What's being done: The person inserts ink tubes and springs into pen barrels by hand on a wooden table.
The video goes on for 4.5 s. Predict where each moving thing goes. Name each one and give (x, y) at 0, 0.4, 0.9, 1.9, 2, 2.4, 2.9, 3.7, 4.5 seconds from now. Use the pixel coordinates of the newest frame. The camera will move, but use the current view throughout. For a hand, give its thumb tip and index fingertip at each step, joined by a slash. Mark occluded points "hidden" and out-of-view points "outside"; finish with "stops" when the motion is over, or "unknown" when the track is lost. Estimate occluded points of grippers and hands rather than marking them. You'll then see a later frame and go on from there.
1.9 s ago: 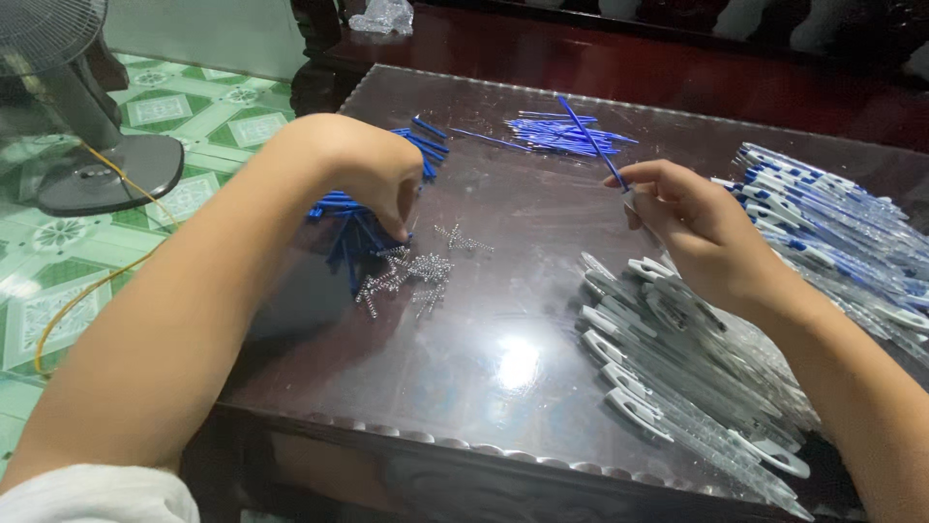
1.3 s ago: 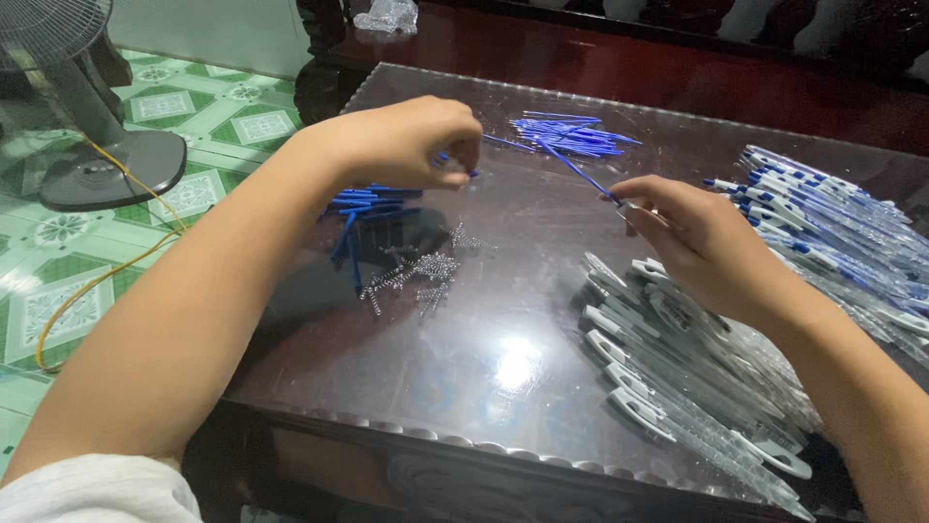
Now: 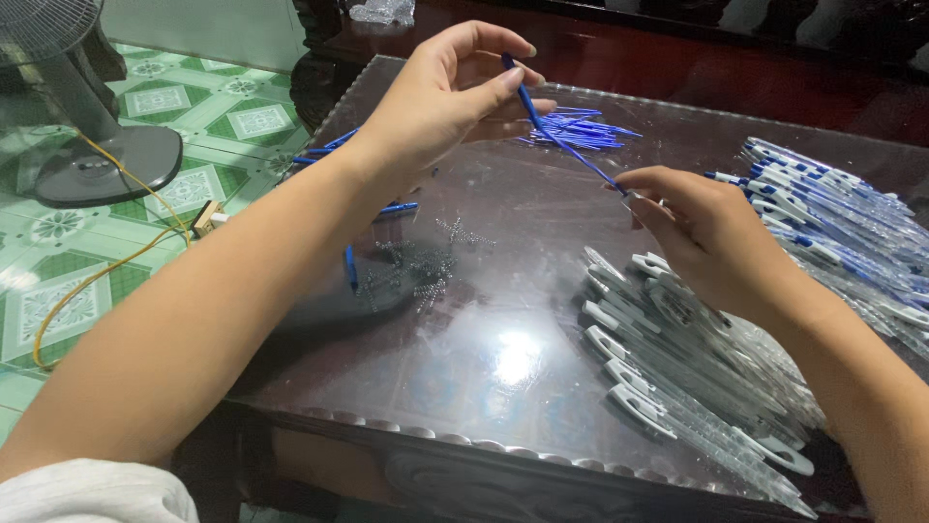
clear pen barrel with white clip: (639, 203) (648, 196) (647, 189) (671, 203) (655, 191) (634, 200) (620, 209) (619, 206) (803, 182)
thin blue ink tube: (578, 157) (604, 161) (609, 168) hidden hidden hidden hidden hidden hidden
blue plastic pen plunger: (523, 92) (558, 122) (582, 158) (609, 189) (602, 176) (582, 192) (578, 201) hidden hidden
left hand: (526, 72)/(529, 55) (550, 110)/(531, 97) (556, 145)/(570, 139) (579, 183)/(622, 163) (583, 169)/(615, 151) (552, 204)/(570, 202) (580, 210)/(552, 215) (600, 173)/(558, 237) (569, 177)/(539, 220)
right hand: (640, 209)/(616, 188) (648, 199)/(628, 176) (647, 193)/(624, 171) (634, 208)/(641, 169) (643, 203)/(635, 163) (626, 219)/(617, 175) (621, 227)/(613, 192) (631, 216)/(625, 190) (775, 196)/(783, 172)

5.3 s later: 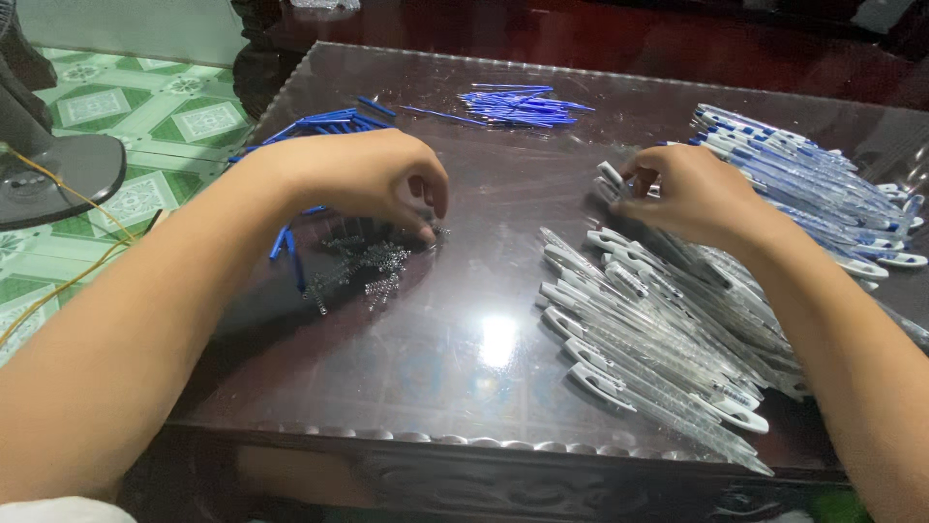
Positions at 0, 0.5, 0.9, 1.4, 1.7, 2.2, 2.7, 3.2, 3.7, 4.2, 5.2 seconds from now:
clear pen barrel with white clip: (615, 183) (603, 194) (583, 209) (579, 204) (584, 206) (571, 216) (566, 199) (777, 90) (757, 66) (642, 134) (622, 145)
small metal spring: (438, 230) (471, 219) (450, 240) (511, 205) (527, 202) (535, 203) hidden hidden hidden hidden hidden
left hand: (427, 240)/(434, 223) (468, 219)/(464, 216) (446, 241)/(451, 212) (512, 207)/(510, 200) (532, 205)/(524, 198) (540, 204)/(511, 195) (542, 205)/(499, 197) (481, 118)/(517, 96) (496, 110)/(503, 115) (568, 28)/(556, 32) (546, 29)/(537, 30)
right hand: (616, 207)/(622, 188) (590, 210)/(573, 196) (571, 229)/(552, 209) (566, 224)/(547, 204) (568, 223)/(547, 206) (552, 223)/(529, 211) (549, 211)/(520, 185) (767, 27)/(774, 5) (746, 35)/(748, 11) (622, 141)/(606, 124) (605, 143)/(589, 116)

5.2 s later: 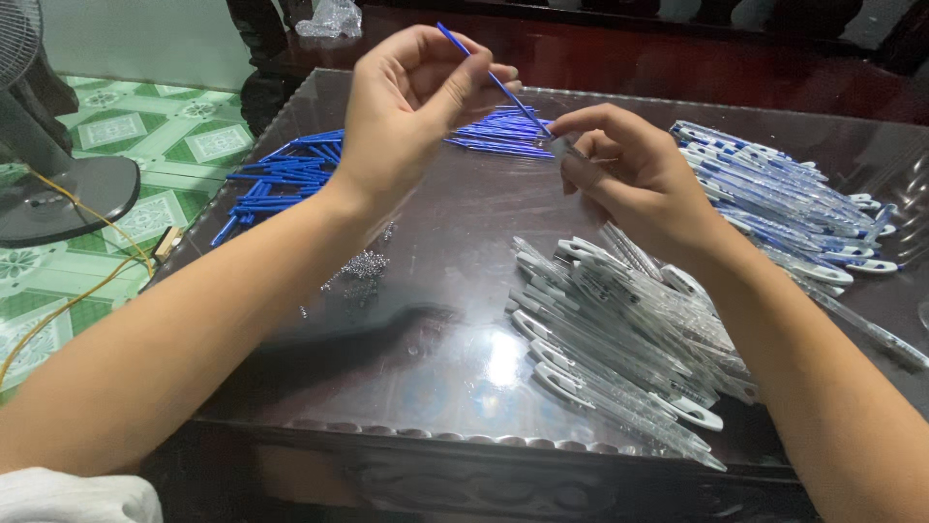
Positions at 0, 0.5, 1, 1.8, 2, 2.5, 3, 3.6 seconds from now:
clear pen barrel with white clip: (578, 163) (591, 199) (572, 183) (570, 186) (571, 183) (576, 176) (576, 172) (562, 176)
thin blue ink tube: (493, 78) (526, 136) (506, 155) (510, 170) (512, 164) (517, 154) (523, 150) hidden
blue plastic pen plunger: hidden hidden (350, 196) (475, 121) (475, 122) (475, 114) (472, 112) (528, 167)
left hand: (492, 62)/(488, 62) (342, 161)/(341, 154) (347, 201)/(346, 193) (482, 116)/(500, 88) (484, 116)/(499, 91) (484, 112)/(496, 88) (480, 111)/(482, 96) (515, 165)/(515, 179)
right hand: (561, 161)/(547, 137) (562, 172)/(546, 149) (549, 191)/(531, 169) (548, 196)/(532, 184) (550, 190)/(534, 177) (558, 187)/(539, 170) (562, 181)/(544, 163) (548, 194)/(545, 159)

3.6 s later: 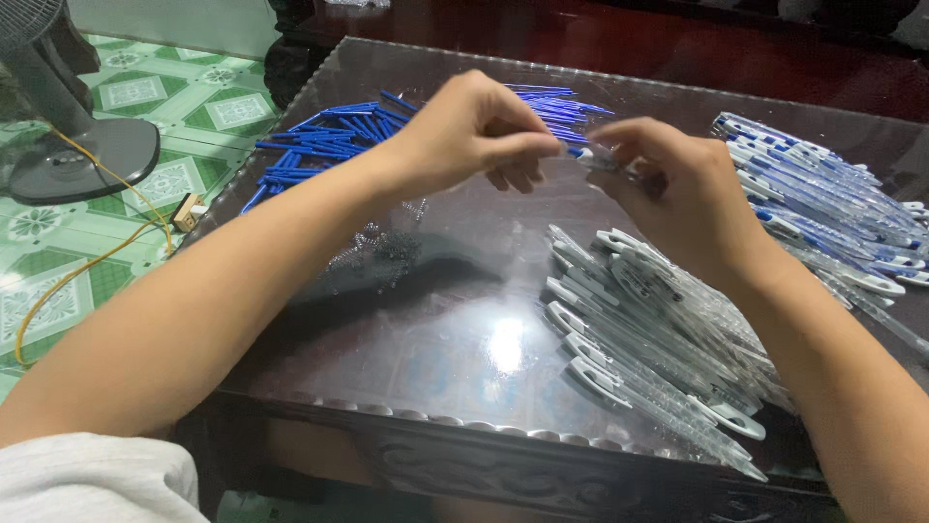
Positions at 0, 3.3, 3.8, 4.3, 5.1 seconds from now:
clear pen barrel with white clip: (610, 163) hidden hidden hidden (755, 136)
left hand: (564, 148)/(561, 163) outside outside outside (404, 271)/(396, 262)

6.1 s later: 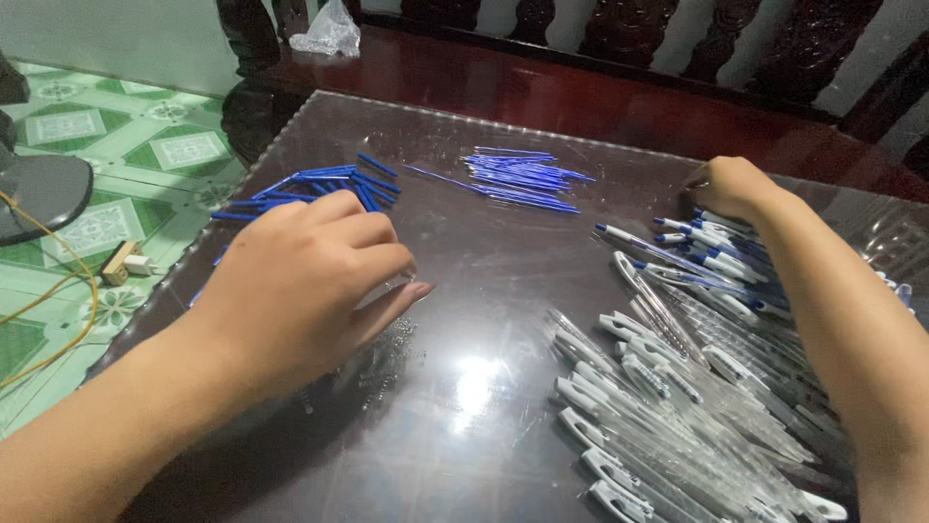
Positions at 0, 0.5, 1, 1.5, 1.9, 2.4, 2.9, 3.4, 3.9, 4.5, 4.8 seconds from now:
left hand: (424, 291)/(383, 287) (413, 277)/(374, 274) (377, 169)/(349, 154) (358, 187)/(357, 172) (575, 502)/(637, 387) (518, 410)/(538, 290) (541, 247)/(534, 211) (494, 266)/(496, 273) (457, 293)/(435, 291) (531, 435)/(526, 400) (496, 346)/(485, 345)
right hand: (702, 192)/(682, 190) (687, 182)/(681, 183) (467, 300)/(471, 298) (593, 240)/(585, 240) (699, 311)/(676, 311) (684, 314)/(686, 311) (656, 358)/(649, 327) (653, 352)/(640, 310) (656, 353)/(659, 328) (652, 355)/(672, 349) (659, 355)/(674, 349)

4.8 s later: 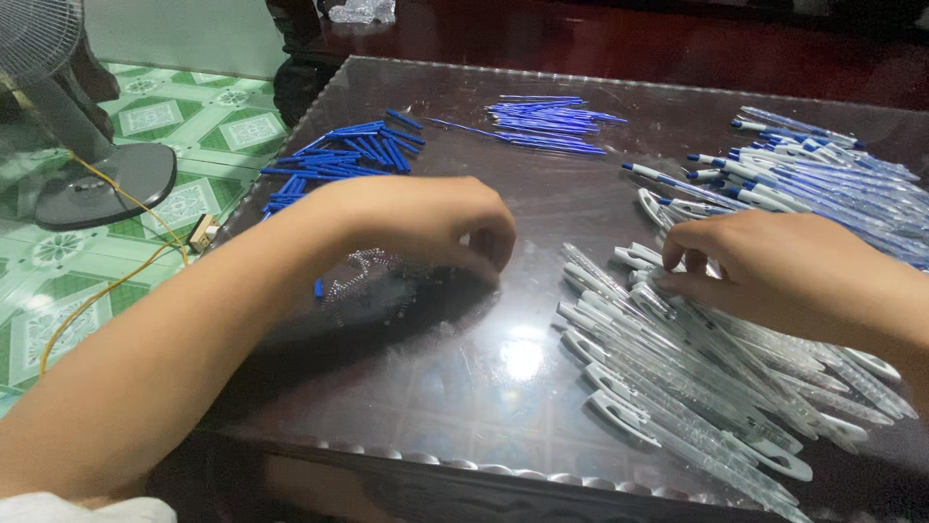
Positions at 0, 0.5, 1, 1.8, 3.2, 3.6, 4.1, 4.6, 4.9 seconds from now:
thin blue ink tube: (467, 128) (467, 128) (467, 128) hidden (439, 176) (446, 163) (535, 123) (537, 138) (533, 161)
clear pen barrel with white clip: (658, 215) (658, 215) (658, 215) (687, 250) hidden hidden (594, 206) (613, 209) (586, 233)
small metal spring: hidden hidden hidden hidden (430, 228) (434, 203) (565, 178) (567, 188) (559, 217)
left hand: (493, 276)/(484, 275) (414, 223)/(405, 227) (447, 153)/(453, 139) (467, 137)/(478, 135) (433, 226)/(422, 212) (434, 198)/(425, 195) (566, 165)/(555, 179) (568, 176)/(548, 195) (563, 209)/(538, 224)
right hand: (664, 286)/(684, 281) (660, 286)/(681, 282) (666, 281)/(671, 281) (665, 211)/(648, 216) (584, 241)/(587, 239) (580, 246)/(584, 243) (566, 211)/(560, 207) (577, 206)/(581, 203) (579, 210)/(564, 217)

